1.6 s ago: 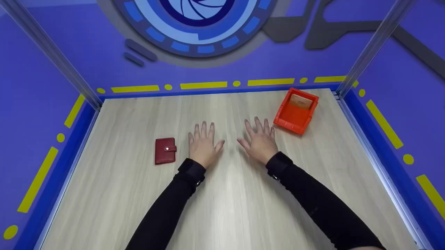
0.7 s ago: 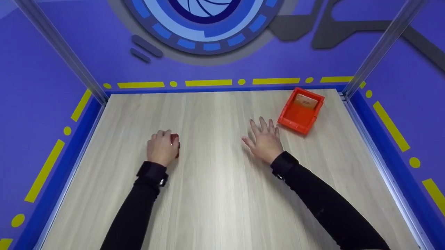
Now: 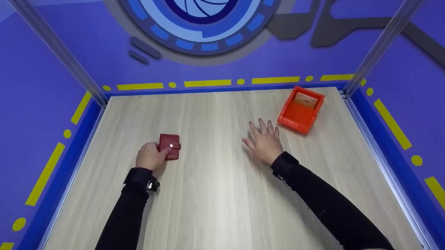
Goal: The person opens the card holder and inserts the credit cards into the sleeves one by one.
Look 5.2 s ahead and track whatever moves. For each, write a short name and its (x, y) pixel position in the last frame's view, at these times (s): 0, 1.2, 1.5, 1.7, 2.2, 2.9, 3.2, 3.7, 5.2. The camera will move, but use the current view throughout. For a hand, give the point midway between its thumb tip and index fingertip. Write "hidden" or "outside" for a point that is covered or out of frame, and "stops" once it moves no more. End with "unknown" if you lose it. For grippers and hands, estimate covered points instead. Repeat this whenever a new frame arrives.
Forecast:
red card holder: (170, 147) (222, 132) (232, 135) (233, 138) (234, 139) (234, 137) (235, 137) (235, 137) (236, 144)
left hand: (168, 150) (219, 138) (230, 142) (232, 144) (235, 145) (233, 143) (234, 143) (233, 144) (235, 149)
right hand: (249, 132) (238, 143) (239, 144) (243, 145) (245, 145) (249, 141) (250, 137) (248, 136) (247, 144)

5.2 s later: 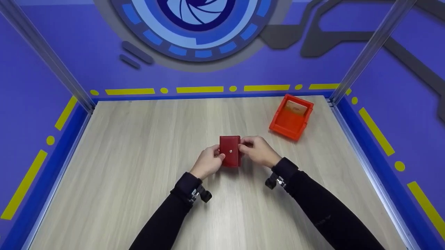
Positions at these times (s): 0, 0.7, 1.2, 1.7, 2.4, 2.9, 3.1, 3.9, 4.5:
red card holder: (230, 151) (241, 151) (235, 152) (231, 159) (231, 162) stops
left hand: (228, 155) (229, 153) (226, 157) (217, 162) (214, 167) stops
right hand: (241, 151) (249, 149) (251, 149) (252, 155) (251, 158) (247, 154) stops

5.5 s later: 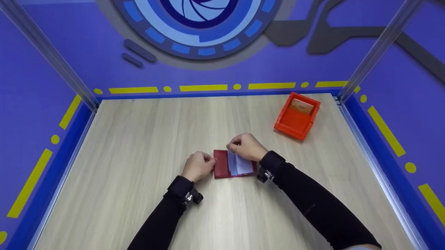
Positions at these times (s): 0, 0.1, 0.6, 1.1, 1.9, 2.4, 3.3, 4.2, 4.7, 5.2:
right hand: (231, 151) (230, 151) (239, 153) (250, 159) (252, 160) (255, 149) (311, 108) (314, 103) stops

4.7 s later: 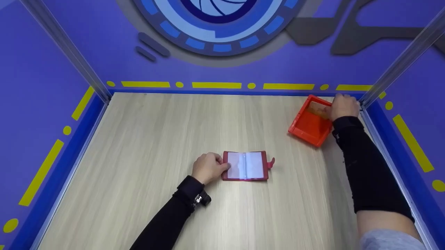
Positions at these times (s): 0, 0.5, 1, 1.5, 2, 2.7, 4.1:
yellow credit card: (319, 109) (323, 103) (323, 97) (296, 95) (258, 119) (249, 158) (248, 165)
right hand: (332, 109) (334, 106) (332, 101) (305, 105) (271, 130) (261, 165) (261, 172)

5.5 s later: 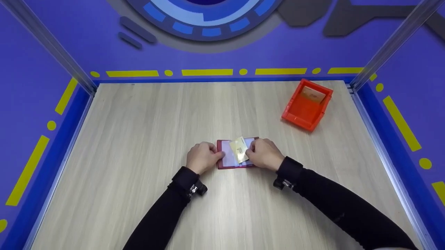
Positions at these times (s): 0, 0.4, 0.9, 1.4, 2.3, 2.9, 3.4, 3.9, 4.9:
yellow credit card: (239, 150) (237, 151) (233, 152) stops
right hand: (254, 156) (251, 158) (245, 159) (245, 160) (251, 142) (256, 145) stops

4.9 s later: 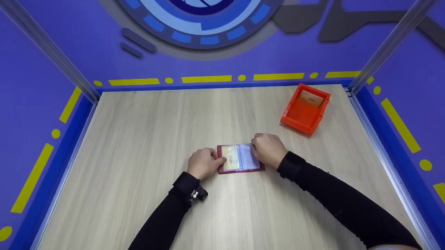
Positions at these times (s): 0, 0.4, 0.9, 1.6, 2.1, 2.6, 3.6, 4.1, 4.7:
right hand: (255, 149) (252, 148) (253, 147) (241, 146) (233, 150) (233, 153) (289, 101) (322, 98) (325, 97)

